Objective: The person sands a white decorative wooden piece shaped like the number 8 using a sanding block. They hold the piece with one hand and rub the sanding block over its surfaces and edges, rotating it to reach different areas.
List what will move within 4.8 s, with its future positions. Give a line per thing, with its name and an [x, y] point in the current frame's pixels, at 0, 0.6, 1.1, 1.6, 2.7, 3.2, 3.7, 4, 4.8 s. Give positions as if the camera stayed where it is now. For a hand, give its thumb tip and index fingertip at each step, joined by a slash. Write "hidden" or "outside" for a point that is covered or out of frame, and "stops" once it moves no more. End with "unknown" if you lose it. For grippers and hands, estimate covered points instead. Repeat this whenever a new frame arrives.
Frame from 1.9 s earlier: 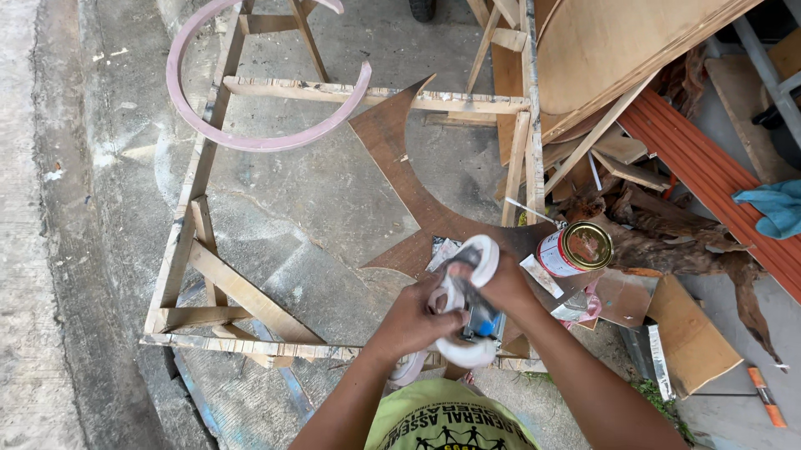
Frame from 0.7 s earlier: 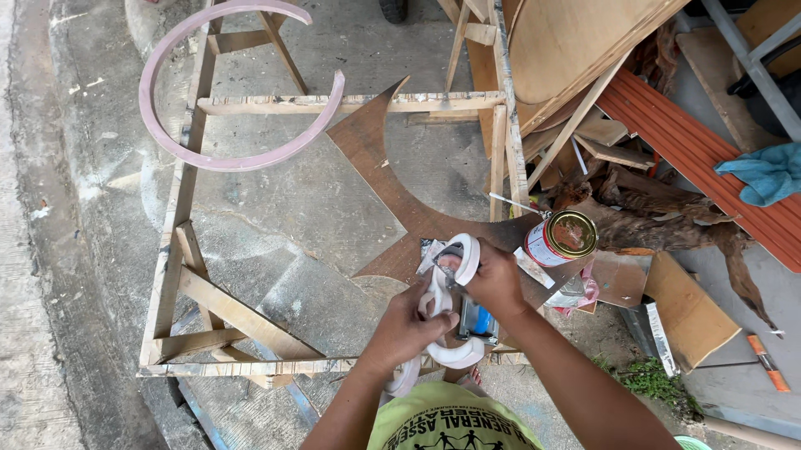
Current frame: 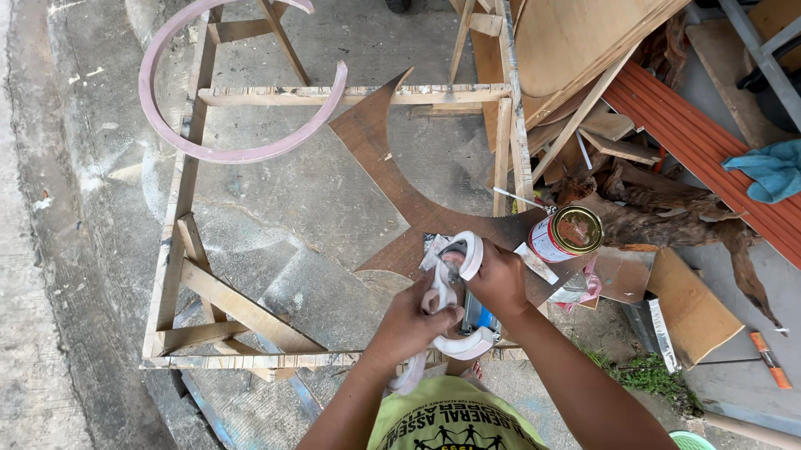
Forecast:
white curly decorative wooden piece: [444, 297] [389, 298] [398, 298] [416, 304] [397, 278] [398, 279] [402, 280] [401, 282] [405, 275]
dark gray sandpaper piece: [456, 256] [503, 266] [487, 267] [451, 258] [435, 262] [436, 270] [439, 278] [436, 286] [436, 262]
left hand: [461, 309]/[449, 268] [375, 266]/[434, 276] [389, 264]/[441, 268] [409, 278]/[428, 278] [393, 247]/[414, 244] [393, 240]/[425, 248] [403, 245]/[434, 255] [398, 247]/[440, 246] [398, 258]/[412, 225]
right hand: [450, 253]/[470, 255] [504, 239]/[503, 246] [486, 242]/[493, 224] [444, 263]/[446, 245] [434, 304]/[420, 269] [435, 318]/[414, 287] [441, 318]/[429, 315] [438, 326]/[418, 301] [438, 303]/[424, 269]

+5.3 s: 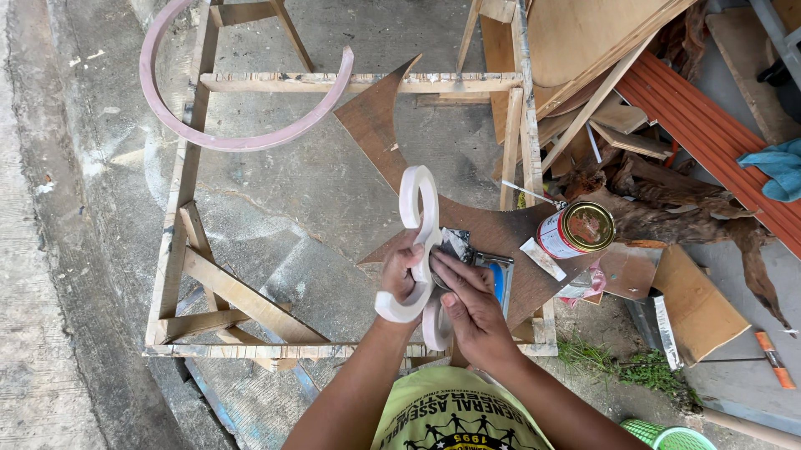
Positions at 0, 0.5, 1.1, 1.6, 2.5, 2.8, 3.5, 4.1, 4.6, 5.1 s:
white curly decorative wooden piece: [422, 269] [423, 268] [415, 267] [418, 266] [428, 278] [431, 276] [440, 275] [456, 284] [479, 292] [489, 296]
dark gray sandpaper piece: [442, 262] [447, 260] [439, 260] [445, 255] [506, 280] [503, 279] [472, 283] [484, 297] hidden hidden
left hand: [421, 253]/[435, 220] [417, 248]/[433, 215] [416, 237]/[431, 224] [425, 237]/[435, 228] [422, 237]/[452, 247] [427, 252]/[452, 262] [430, 260]/[449, 258] [452, 267]/[461, 267] [464, 271]/[480, 276] [476, 280]/[487, 272]
right hand: [447, 296]/[436, 262] [449, 290]/[440, 255] [442, 292]/[427, 253] [447, 284]/[429, 247] [525, 276]/[514, 274] [499, 279]/[502, 272] [478, 290]/[471, 279] [484, 290]/[479, 279] [486, 292]/[488, 293] [467, 287]/[483, 280]

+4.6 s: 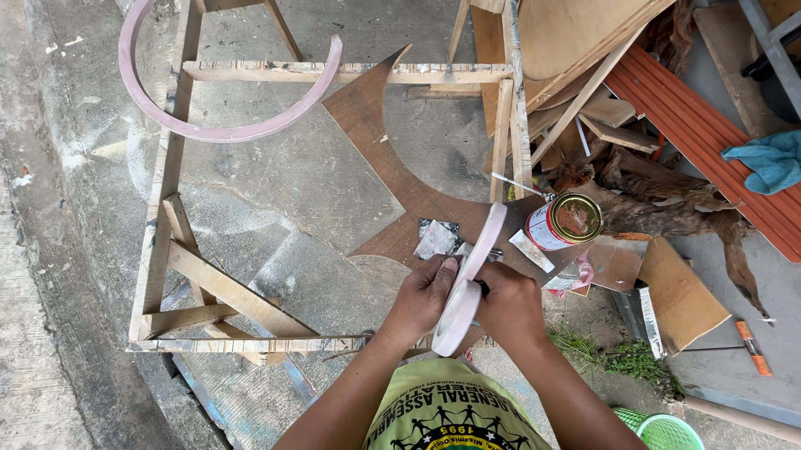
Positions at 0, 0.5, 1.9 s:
white curly decorative wooden piece: [466, 281] [475, 286] [526, 265]
left hand: [451, 261]/[467, 266] [462, 269]/[474, 262] [484, 315]/[472, 258]
right hand: [473, 282]/[475, 283] [454, 277]/[470, 270] [490, 264]/[498, 266]

